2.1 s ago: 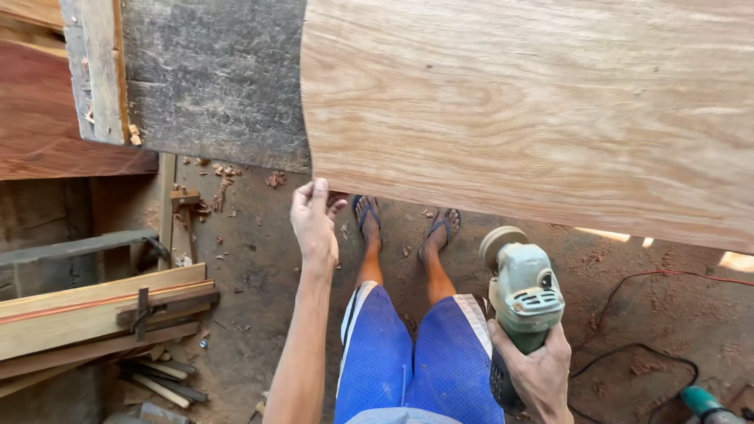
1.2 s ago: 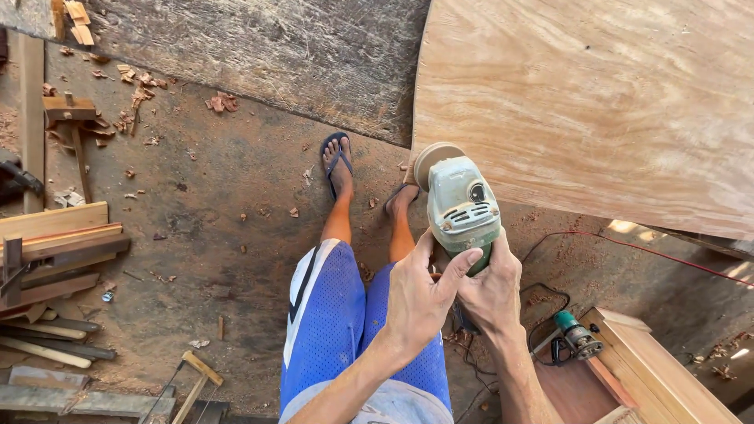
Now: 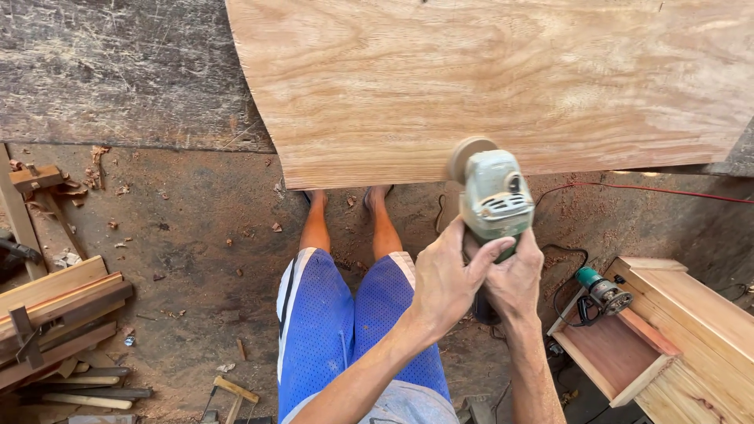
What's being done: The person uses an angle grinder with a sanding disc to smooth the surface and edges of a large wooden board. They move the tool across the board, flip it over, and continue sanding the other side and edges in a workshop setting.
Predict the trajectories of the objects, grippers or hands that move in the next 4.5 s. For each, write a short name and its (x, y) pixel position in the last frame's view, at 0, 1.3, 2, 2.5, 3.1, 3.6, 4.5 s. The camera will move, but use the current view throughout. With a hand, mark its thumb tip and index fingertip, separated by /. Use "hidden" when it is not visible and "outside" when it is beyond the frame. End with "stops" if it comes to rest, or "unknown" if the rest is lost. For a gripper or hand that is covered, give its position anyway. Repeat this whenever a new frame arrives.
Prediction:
green and grey angle grinder: (500, 212) (444, 211) (560, 221) (626, 221) (714, 208) (664, 196) (509, 181)
left hand: (509, 241)/(480, 221) (460, 241)/(438, 224) (583, 250)/(551, 224) (652, 249)/(612, 223) (746, 237)/(684, 220) (688, 225)/(630, 217) (522, 214)/(490, 203)
right hand: (467, 237)/(495, 214) (430, 241)/(454, 213) (537, 245)/(560, 225) (595, 242)/(620, 220) (664, 226)/(685, 214) (621, 218)/(645, 201) (477, 213)/(504, 186)

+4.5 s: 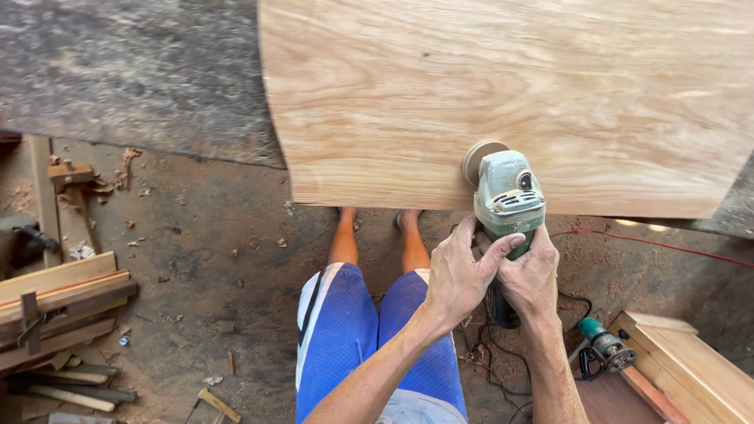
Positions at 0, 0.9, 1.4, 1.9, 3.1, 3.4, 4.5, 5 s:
green and grey angle grinder: (511, 208) (359, 205) (371, 193) (489, 202) (642, 228) (673, 237) hidden (498, 192)
left hand: (521, 240)/(492, 228) (363, 235)/(359, 221) (380, 221)/(374, 216) (505, 230)/(482, 221) (672, 256)/(624, 236) (704, 263)/(651, 241) (587, 185)/(545, 199) (509, 219)/(479, 216)
right hand: (479, 236)/(507, 213) (351, 238)/(373, 201) (366, 225)/(387, 196) (476, 231)/(499, 208) (617, 251)/(641, 226) (636, 254)/(659, 238) unknown

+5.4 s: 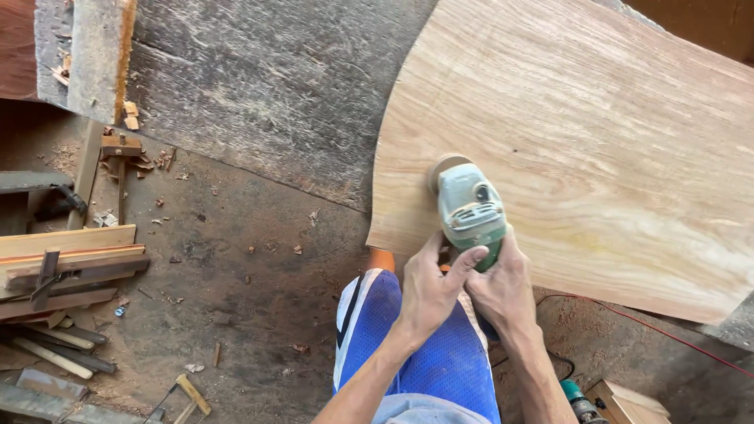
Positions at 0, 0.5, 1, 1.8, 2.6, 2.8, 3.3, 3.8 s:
green and grey angle grinder: (474, 220) (423, 205) (525, 220) (629, 256) (737, 307) outside (733, 302) (644, 247)
left hand: (485, 254)/(465, 241) (437, 234)/(423, 204) (541, 252)/(517, 236) (650, 289)/(609, 275) outside/(709, 312) outside/(719, 322) outside/(693, 312) (677, 275)/(613, 265)
right hand: (460, 252)/(483, 228) (419, 232)/(441, 207) (521, 249)/(544, 222) (614, 284)/(634, 264) (701, 321)/(717, 305) (714, 323)/(736, 314) (680, 312)/(701, 307) (609, 267)/(628, 249)

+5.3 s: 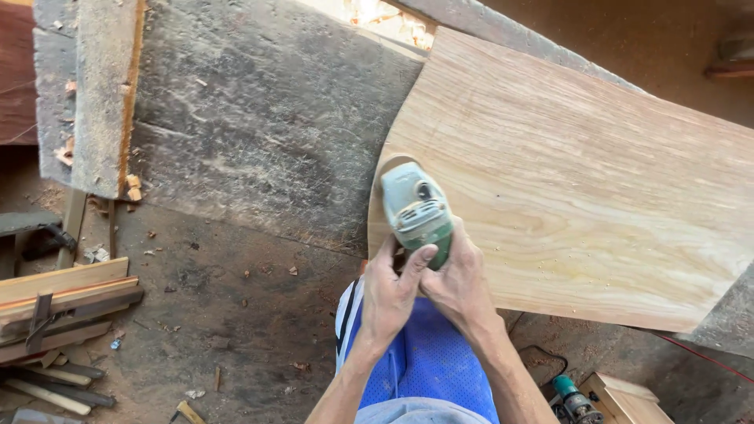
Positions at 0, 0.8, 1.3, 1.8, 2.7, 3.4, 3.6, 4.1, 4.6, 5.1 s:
green and grey angle grinder: (421, 218) (537, 225) (617, 242) (678, 257) outside (693, 271) (702, 284) (752, 308) (726, 300) (649, 271)
large light wooden board with curved end: (565, 194) (565, 194) (565, 194) (565, 194) (565, 194) (565, 194) (565, 194) (565, 194) (573, 178) (545, 218)
left hand: (433, 253)/(418, 234) (553, 252)/(524, 242) (647, 274)/(600, 257) (713, 290)/(659, 272) outside/(744, 289) (728, 304)/(677, 281) (740, 316)/(695, 293) outside/(735, 320) (649, 89)/(635, 73) (370, 171)/(314, 165)
right hand: (410, 249)/(430, 224) (530, 254)/(548, 230) (605, 269)/(619, 247) (660, 284)/(675, 261) (732, 291)/(749, 282) (681, 292)/(688, 272) (684, 304)/(695, 283) (724, 323)/(732, 313) (706, 316)/(708, 301) (621, 294)/(640, 275)

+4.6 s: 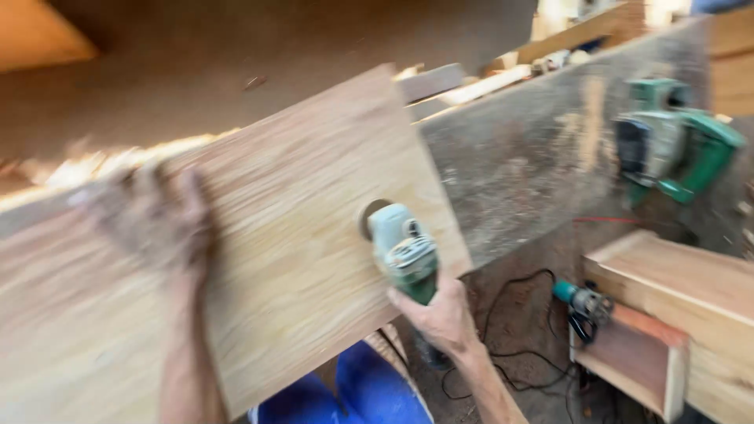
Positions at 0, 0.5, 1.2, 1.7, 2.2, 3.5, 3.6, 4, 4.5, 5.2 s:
green and grey angle grinder: (409, 259) (333, 290) (172, 366) (127, 397) (131, 390) (134, 403) (120, 418) (136, 395) (189, 333) (251, 288)
large light wooden board with curved end: (230, 265) (244, 306) (223, 336) stops
left hand: (189, 182)/(166, 182) outside outside/(194, 406) outside/(145, 405) outside/(166, 389) outside/(165, 409) outside/(149, 413) outside/(164, 393) (178, 367)/(209, 341) (238, 326)/(249, 311)
right hand: (390, 293)/(407, 264) (320, 330)/(338, 292) (174, 407)/(183, 362) outside/(155, 382) (152, 415)/(150, 368) outside/(154, 384) outside/(139, 390) outside/(149, 374) (203, 360)/(207, 319) (257, 321)/(272, 283)

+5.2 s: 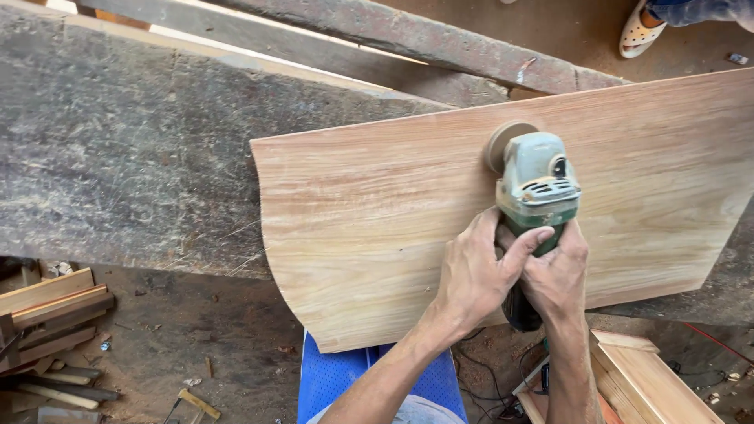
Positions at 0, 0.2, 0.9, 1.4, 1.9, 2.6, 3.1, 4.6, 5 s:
green and grey angle grinder: (538, 200) (489, 207) (352, 226) (337, 248) (425, 237) (535, 233) (402, 243) (511, 233) (578, 225)
left hand: (547, 233)/(509, 217) (496, 243)/(469, 231) (352, 260)/(355, 248) (347, 279)/(349, 259) (435, 269)/(423, 250) (538, 274)/(507, 252) (399, 285)/(390, 269) (531, 265)/(507, 246) (606, 257)/(564, 243)
right hand: (501, 230)/(531, 207) (465, 239)/(491, 207) (346, 262)/(369, 228) (334, 282)/(359, 235) (416, 266)/(440, 237) (496, 258)/(522, 236) (386, 276)/(411, 245) (498, 263)/(524, 233) (564, 256)/(585, 228)

